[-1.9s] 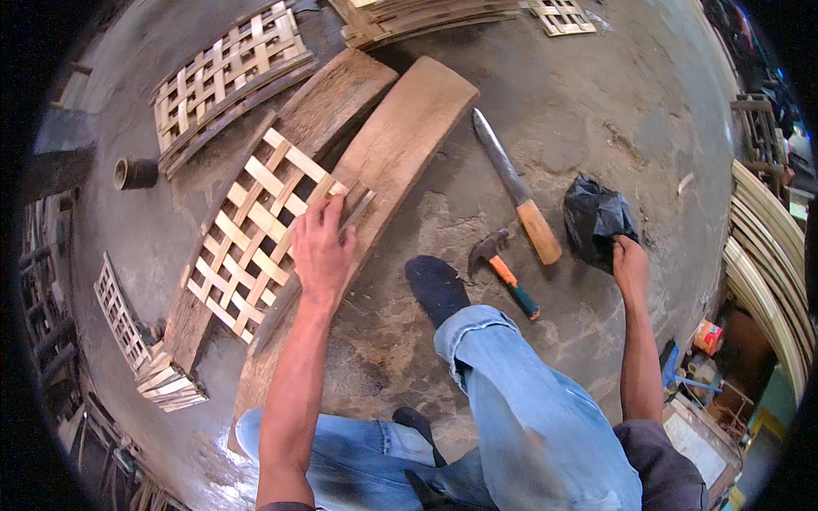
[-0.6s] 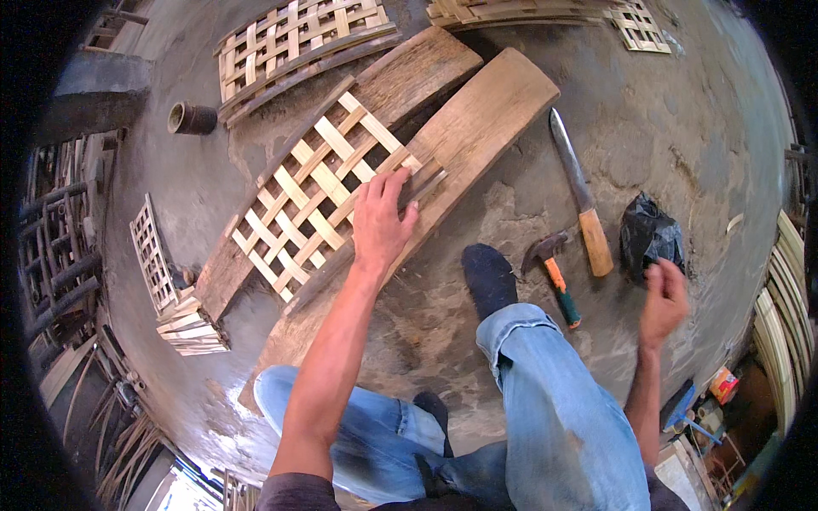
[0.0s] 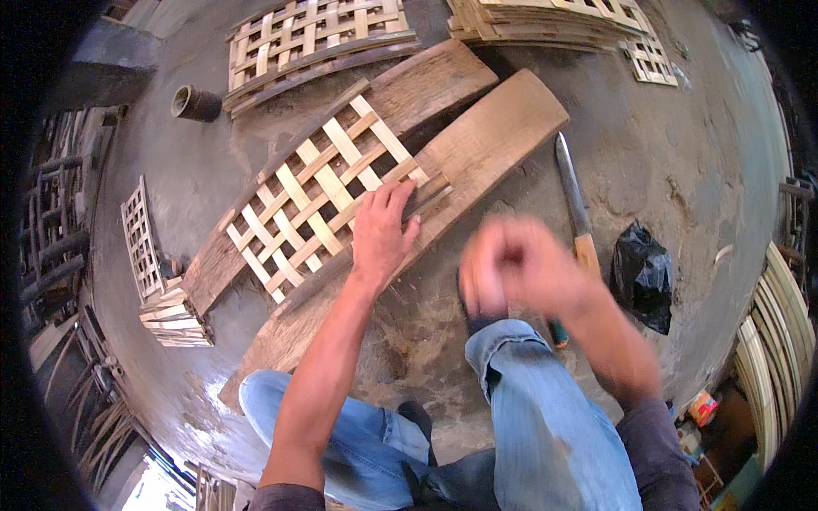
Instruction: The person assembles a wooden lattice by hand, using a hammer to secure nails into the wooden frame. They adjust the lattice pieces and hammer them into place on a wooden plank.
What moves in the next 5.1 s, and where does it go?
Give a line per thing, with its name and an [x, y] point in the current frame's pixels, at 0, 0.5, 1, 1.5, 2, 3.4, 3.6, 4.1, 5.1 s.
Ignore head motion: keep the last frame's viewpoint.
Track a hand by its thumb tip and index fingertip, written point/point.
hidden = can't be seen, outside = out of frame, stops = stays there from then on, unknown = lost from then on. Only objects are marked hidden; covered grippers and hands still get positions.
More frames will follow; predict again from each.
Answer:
woven bamboo lattice panel: [325, 199] [329, 195] [331, 198] [327, 202] [330, 198] [282, 187] [285, 183] [279, 197] [329, 214]
left hand: [415, 219]/[412, 182] [418, 217]/[419, 179] [414, 220]/[422, 179] [416, 224]/[427, 187] [431, 248]/[426, 234] [336, 231]/[319, 174] [341, 227]/[326, 180] [334, 234]/[315, 186] [300, 139]/[323, 148]
right hand: [486, 291]/[481, 281] outside [457, 173]/[446, 180] [445, 182]/[445, 181] [450, 181]/[452, 177] [369, 194]/[365, 149] [353, 212]/[352, 164] [344, 216]/[345, 169] [577, 243]/[594, 227]

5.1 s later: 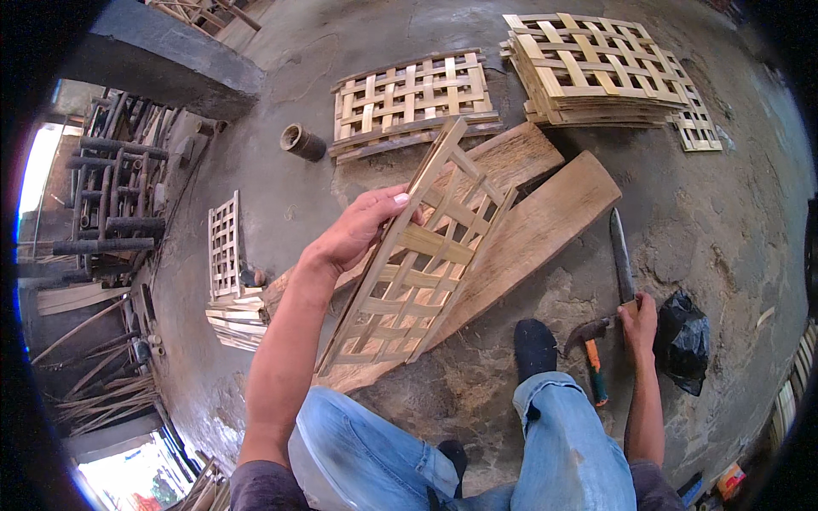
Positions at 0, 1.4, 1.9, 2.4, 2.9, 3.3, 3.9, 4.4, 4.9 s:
woven bamboo lattice panel: [419, 262] [467, 300] [468, 308] [469, 310] [418, 253] [414, 200] [426, 253] stops
machete with wooden handle: [626, 281] [518, 226] [515, 238] [515, 215] [657, 266] [647, 270] stops
left hand: [404, 201]/[420, 210] [495, 256]/[500, 236] [504, 261]/[503, 242] [500, 257]/[498, 232] [401, 216]/[422, 200] [417, 256]/[424, 205] [459, 304]/[474, 273] [475, 303]/[482, 271] [493, 293]/[493, 266]
right hand: [623, 310]/[639, 296] [582, 309]/[596, 278] [584, 320]/[598, 288] [584, 316]/[597, 280] [650, 304]/[667, 288] [609, 268]/[608, 261] [518, 254]/[516, 262] [522, 259]/[531, 253] [522, 256]/[527, 253]

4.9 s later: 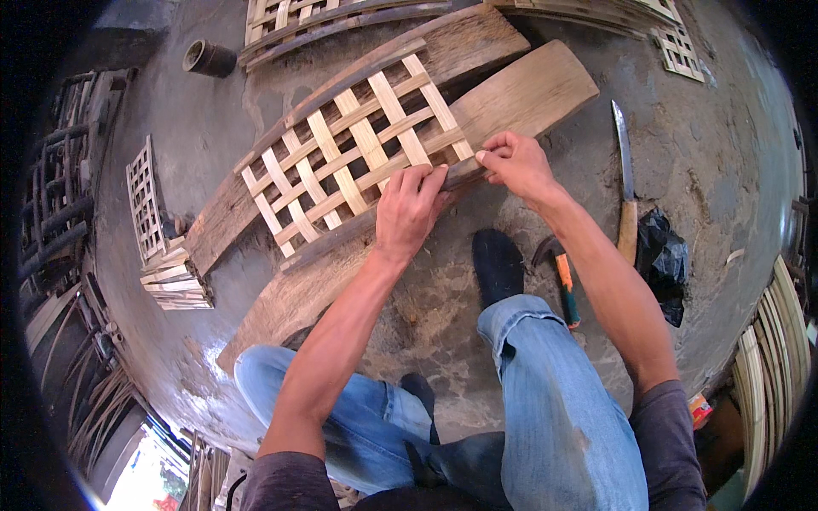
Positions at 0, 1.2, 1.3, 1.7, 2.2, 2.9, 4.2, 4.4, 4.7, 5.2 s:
woven bamboo lattice panel: [353, 156] [326, 185] [343, 184] [353, 191] [357, 182] [347, 197] [384, 161] [390, 185] [351, 175] [337, 144]
left hand: [445, 200]/[444, 167] [360, 189]/[366, 125] [374, 194]/[379, 136] [389, 167]/[398, 147] [390, 154]/[395, 142] [388, 154]/[391, 141] [427, 164]/[412, 131] [443, 192]/[430, 150] [439, 223]/[425, 159] [421, 198]/[428, 149]
right hand: [479, 155]/[485, 152] [428, 168]/[402, 138] [434, 176]/[414, 147] [462, 185]/[446, 155] [454, 179]/[436, 150] [452, 153]/[437, 136] [506, 116]/[510, 70] [528, 131]/[513, 102] [562, 134]/[525, 118] [481, 140]/[476, 135]

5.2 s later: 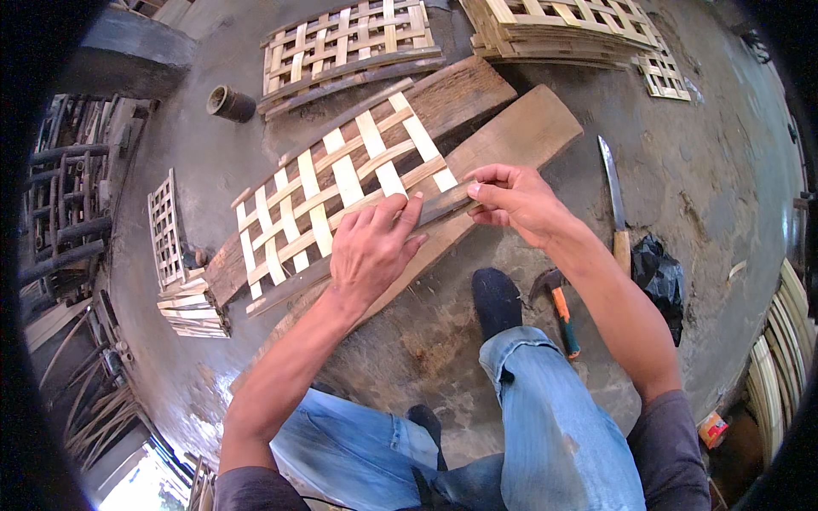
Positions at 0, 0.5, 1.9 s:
woven bamboo lattice panel: [345, 194] [364, 203] [361, 206]
left hand: [420, 242]/[423, 198] [445, 242]/[440, 207] [453, 233]/[448, 209]
right hand: [469, 188]/[467, 183] [478, 203]/[478, 196] [477, 213]/[482, 191]

